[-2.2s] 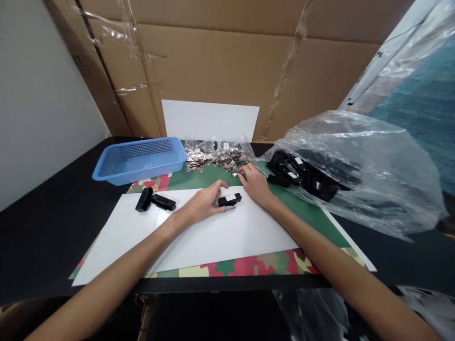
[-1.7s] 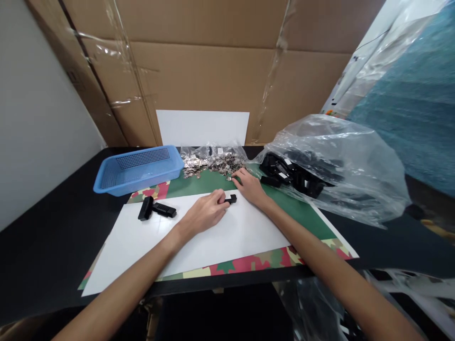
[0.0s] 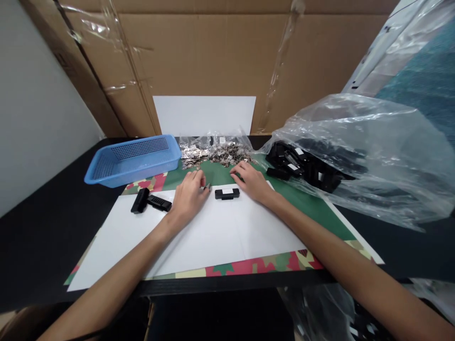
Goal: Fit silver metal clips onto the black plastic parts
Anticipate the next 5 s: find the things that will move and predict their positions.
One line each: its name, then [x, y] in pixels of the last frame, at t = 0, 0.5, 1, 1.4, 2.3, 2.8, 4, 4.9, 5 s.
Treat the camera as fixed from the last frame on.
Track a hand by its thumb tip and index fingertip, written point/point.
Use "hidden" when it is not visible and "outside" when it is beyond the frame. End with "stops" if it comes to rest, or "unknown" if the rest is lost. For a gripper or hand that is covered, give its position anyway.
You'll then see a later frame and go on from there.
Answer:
small black pointed tool: hidden hidden hidden hidden hidden [205, 177] hidden hidden [182, 179]
left hand: [203, 187]/[204, 187] [197, 192]/[202, 194] [206, 191]/[208, 196] [205, 195]/[211, 201] [206, 196]/[206, 199] [202, 182]/[199, 183] [197, 181]/[204, 186] [211, 183]/[209, 179] [226, 196]/[226, 182]

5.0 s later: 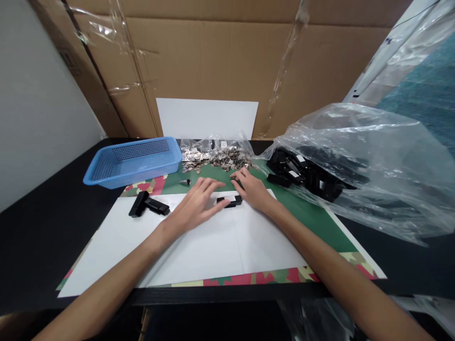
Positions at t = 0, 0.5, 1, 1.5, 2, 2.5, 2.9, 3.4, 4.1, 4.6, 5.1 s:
black plastic part with white label: [230, 201] [224, 198] [220, 204] [208, 203] [209, 198] [212, 192] [211, 190] [213, 185] [213, 180] stops
left hand: [226, 202]/[226, 188] [221, 199]/[230, 195] [217, 204]/[220, 202] [215, 204]/[216, 195] [216, 200]/[216, 191] [221, 198]/[218, 192] [223, 196]/[220, 190] [221, 193]/[217, 185] [221, 188]/[217, 181] [221, 187]/[218, 177] [222, 188]/[218, 183]
right hand: [234, 181]/[231, 179] [234, 181]/[231, 180] [235, 177]/[234, 179] [212, 198]/[210, 200] [213, 195]/[213, 197] [220, 188]/[216, 189] [222, 186]/[213, 181] [225, 183]/[217, 179] [230, 180]/[221, 174] [230, 177]/[224, 178] [230, 181]/[223, 179]

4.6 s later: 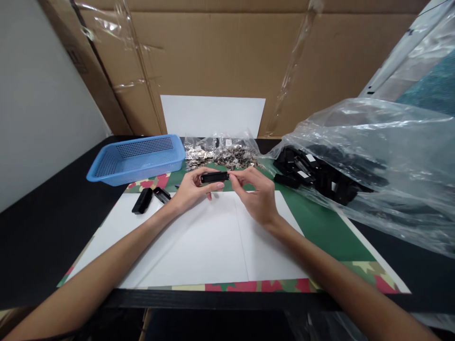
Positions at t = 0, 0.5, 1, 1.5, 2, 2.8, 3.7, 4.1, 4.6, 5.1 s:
left hand: [225, 186]/[222, 176] [226, 188]/[222, 182] [226, 187]/[220, 180] [224, 182]/[221, 183] [225, 186]/[218, 191] [224, 191]/[225, 177] [224, 180]/[225, 184] [222, 180]/[212, 190] [223, 184]/[211, 193] [222, 184]/[217, 189]
right hand: [235, 176]/[228, 177] [234, 180]/[227, 178] [229, 183]/[225, 174] [227, 190]/[219, 179] [223, 192]/[219, 185] [227, 183]/[218, 177] [226, 188]/[219, 179] [228, 187]/[218, 182] [234, 188]/[224, 190] [227, 192]/[221, 187]

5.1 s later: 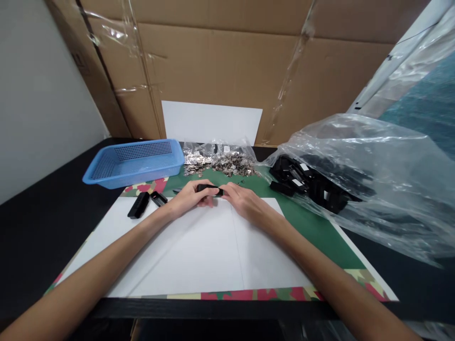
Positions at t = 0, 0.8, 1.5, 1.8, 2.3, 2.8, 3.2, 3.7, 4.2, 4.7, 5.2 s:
black plastic part with white label: [210, 190] [219, 203] [216, 201] [211, 194] [217, 210] [218, 211] [217, 210] [216, 212] [218, 203] stops
left hand: [220, 190]/[214, 194] [229, 210]/[227, 209] [227, 202]/[218, 189] [224, 191]/[219, 192] [229, 203]/[222, 211] [228, 202]/[228, 214] [230, 223]/[232, 219] [223, 223]/[233, 212] [226, 208]/[230, 200] [227, 204]/[226, 202] [228, 204]/[225, 205]
right hand: [224, 198]/[218, 193] [224, 189]/[219, 178] [230, 185]/[223, 180] [232, 185]/[226, 187] [227, 193]/[221, 193] [195, 178]/[200, 174] [199, 178]/[202, 178] [222, 188]/[226, 194] [230, 195]/[229, 195] [233, 191]/[228, 196] [229, 194]/[227, 194]

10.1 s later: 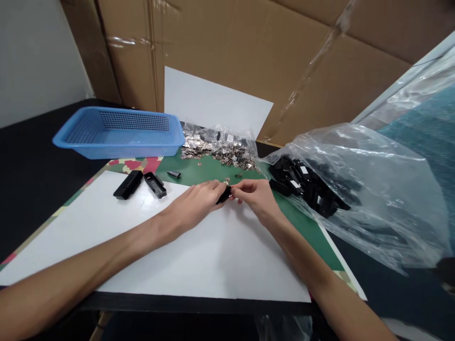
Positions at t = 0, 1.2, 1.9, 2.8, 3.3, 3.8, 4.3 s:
black plastic part with white label: [224, 194] [222, 196] [216, 177] [214, 181] [306, 170] hidden hidden
left hand: [225, 199]/[225, 193] [223, 201]/[219, 200] [231, 172]/[223, 187] [233, 184]/[219, 194] [231, 197]/[219, 201] [216, 187]/[207, 189] [152, 190]/[160, 187]
right hand: [230, 190]/[230, 193] [229, 192]/[227, 194] [233, 186]/[229, 171] [227, 196]/[224, 190] [315, 157]/[309, 171] [316, 169]/[319, 176] [236, 188]/[234, 178]

